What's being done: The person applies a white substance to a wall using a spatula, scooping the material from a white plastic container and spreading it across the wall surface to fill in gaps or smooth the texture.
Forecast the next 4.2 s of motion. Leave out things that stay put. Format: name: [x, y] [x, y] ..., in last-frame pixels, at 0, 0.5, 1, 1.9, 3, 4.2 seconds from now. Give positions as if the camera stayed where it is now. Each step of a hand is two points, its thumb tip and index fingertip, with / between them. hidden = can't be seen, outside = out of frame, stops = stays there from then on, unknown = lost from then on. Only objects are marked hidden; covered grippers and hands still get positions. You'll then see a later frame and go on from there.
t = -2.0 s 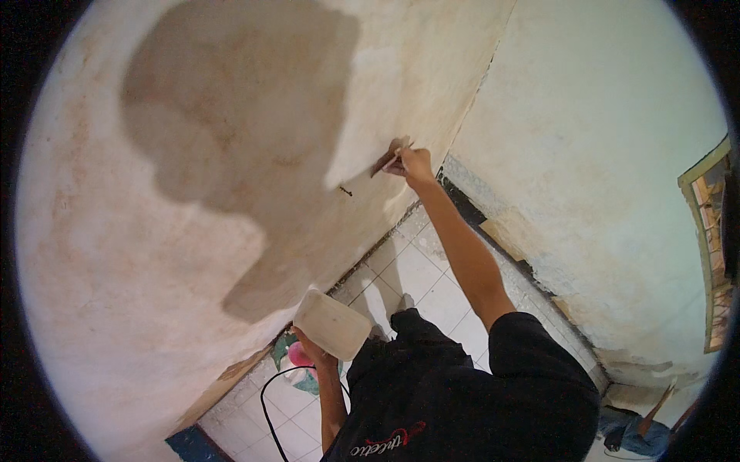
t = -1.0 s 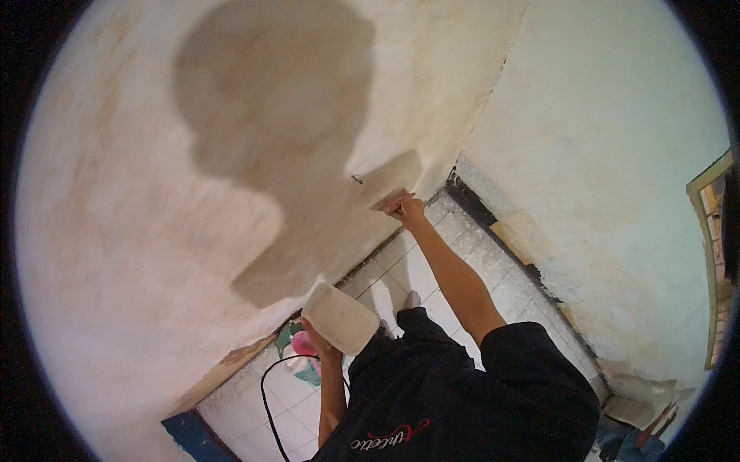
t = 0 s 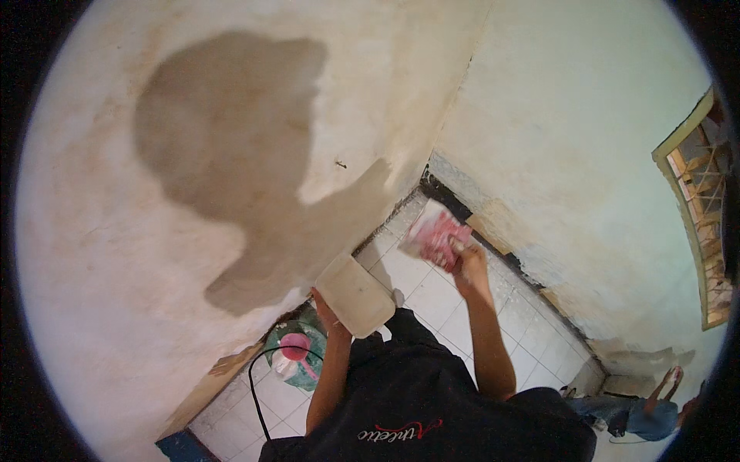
pink plastic spatula: [436, 236] [444, 254] [419, 249] [435, 232] [394, 171] [395, 157]
white plastic container: [354, 297] [395, 274] [402, 267] [410, 243] [364, 251] [341, 253]
left hand: [313, 291]/[331, 276] [349, 270]/[374, 242] [364, 260]/[393, 239] [372, 233]/[403, 218] [326, 237]/[349, 228] [304, 231]/[347, 224]
right hand: [453, 244]/[446, 239] [461, 262]/[457, 262] [425, 247]/[429, 230] [449, 229]/[440, 224] [399, 166]/[396, 164] [399, 154]/[396, 160]

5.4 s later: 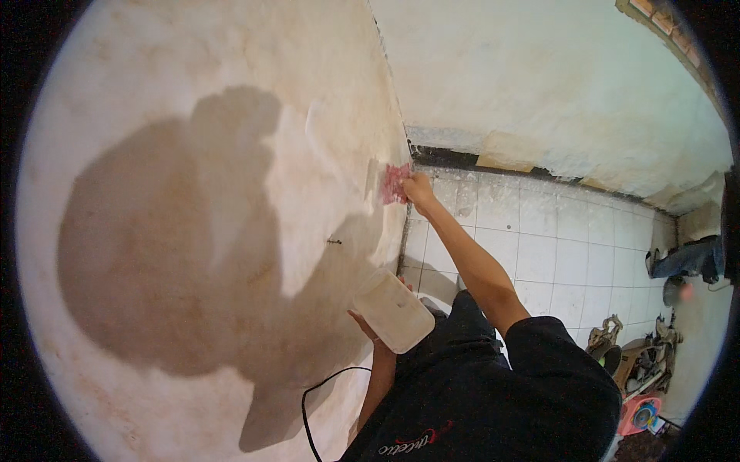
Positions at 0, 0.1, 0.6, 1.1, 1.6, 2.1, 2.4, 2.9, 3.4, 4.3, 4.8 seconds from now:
pink plastic spatula: [394, 184] [388, 192] [347, 164] [316, 80] [404, 177] [373, 186] [353, 142] [280, 35] [355, 134] [350, 69] [306, 129]
white plastic container: [392, 312] [393, 314] [396, 309] [402, 295] [392, 309] [391, 312] [393, 302] [408, 285] [399, 288] [402, 291] [405, 293]
left hand: [347, 313]/[384, 278] [348, 314]/[381, 280] [355, 309]/[387, 278] [354, 292]/[395, 259] [345, 308]/[387, 274] [344, 311]/[387, 279] [342, 303]/[383, 264] [361, 281]/[409, 248] [353, 288]/[393, 255] [357, 289]/[399, 257] [359, 293]/[400, 259]
right hand: [397, 181]/[393, 184] [390, 187]/[388, 193] [353, 155]/[352, 162] [332, 58]/[326, 65] [410, 176]/[406, 178] [375, 179]/[375, 184] [362, 128]/[358, 136] outside/[294, 5] [368, 121]/[359, 122] [364, 54]/[349, 57] [314, 107]/[309, 119]

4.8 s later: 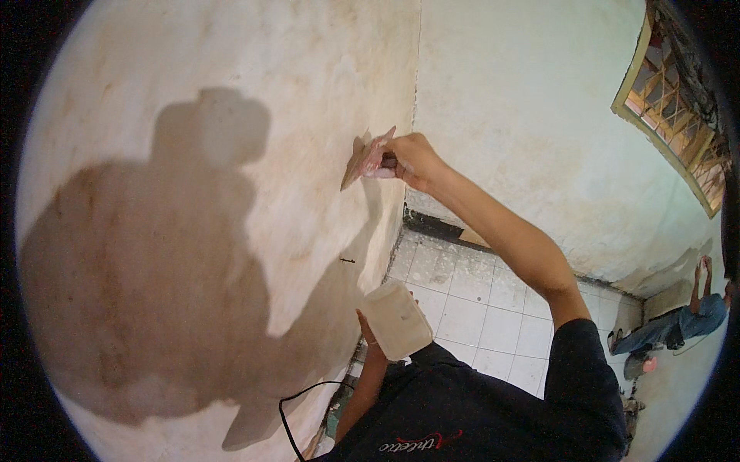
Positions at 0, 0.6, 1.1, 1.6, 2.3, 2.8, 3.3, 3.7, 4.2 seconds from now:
pink plastic spatula: [369, 158] [367, 11] [396, 175] [363, 101] [425, 194] [452, 240] [459, 249] [454, 251] [402, 220]
white plastic container: [395, 320] [402, 319] [394, 320] [396, 322] [402, 316] [393, 316] [402, 299] [412, 291] [407, 307]
left hand: [355, 311]/[396, 290] [363, 305]/[403, 287] [358, 308]/[396, 290] [378, 309]/[398, 294] [369, 303]/[402, 284] [351, 306]/[392, 285] [365, 293]/[403, 274] [373, 289]/[405, 263] [370, 313]/[395, 281]
right hand: [381, 144]/[373, 152] outside [408, 170]/[398, 169] [390, 73]/[382, 82] outside [467, 240]/[460, 232] [471, 257]/[467, 253] [467, 253]/[461, 251] [412, 226]/[403, 223]

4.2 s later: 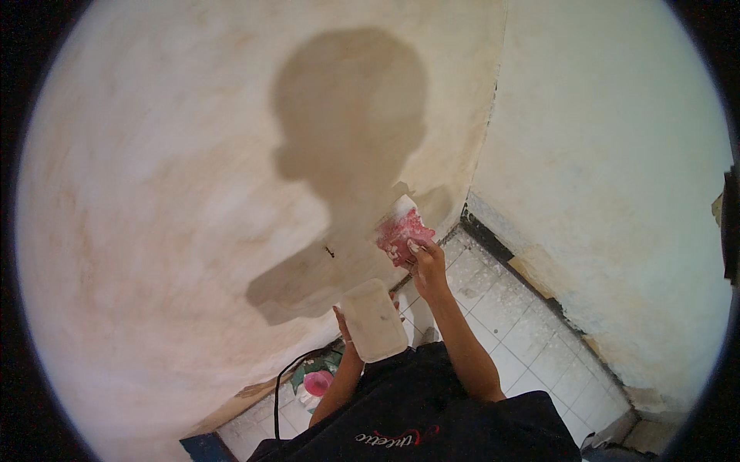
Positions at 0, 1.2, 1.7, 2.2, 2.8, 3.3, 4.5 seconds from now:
pink plastic spatula: [404, 233] [309, 99] outside [411, 146] outside [406, 124] [395, 290]
white plastic container: [372, 320] [337, 353] [332, 358] [318, 360] [325, 355] [320, 358] [309, 364]
left hand: [333, 308]/[376, 289] [302, 339]/[343, 322] [299, 345]/[338, 330] [283, 349]/[321, 331] [292, 344]/[330, 327] [288, 350]/[323, 330] [276, 353]/[311, 337]
right hand: [410, 244]/[406, 237] [339, 61]/[332, 77] outside [433, 136]/[423, 130] outside [427, 101]/[415, 116] [403, 304]/[401, 296]

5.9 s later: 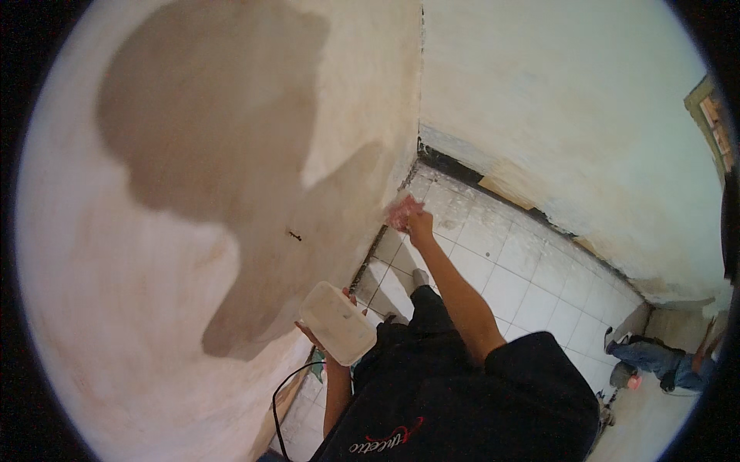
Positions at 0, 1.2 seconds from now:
pink plastic spatula: [402, 213] [366, 172]
right hand: [408, 205]/[403, 209] [367, 182]/[367, 190]

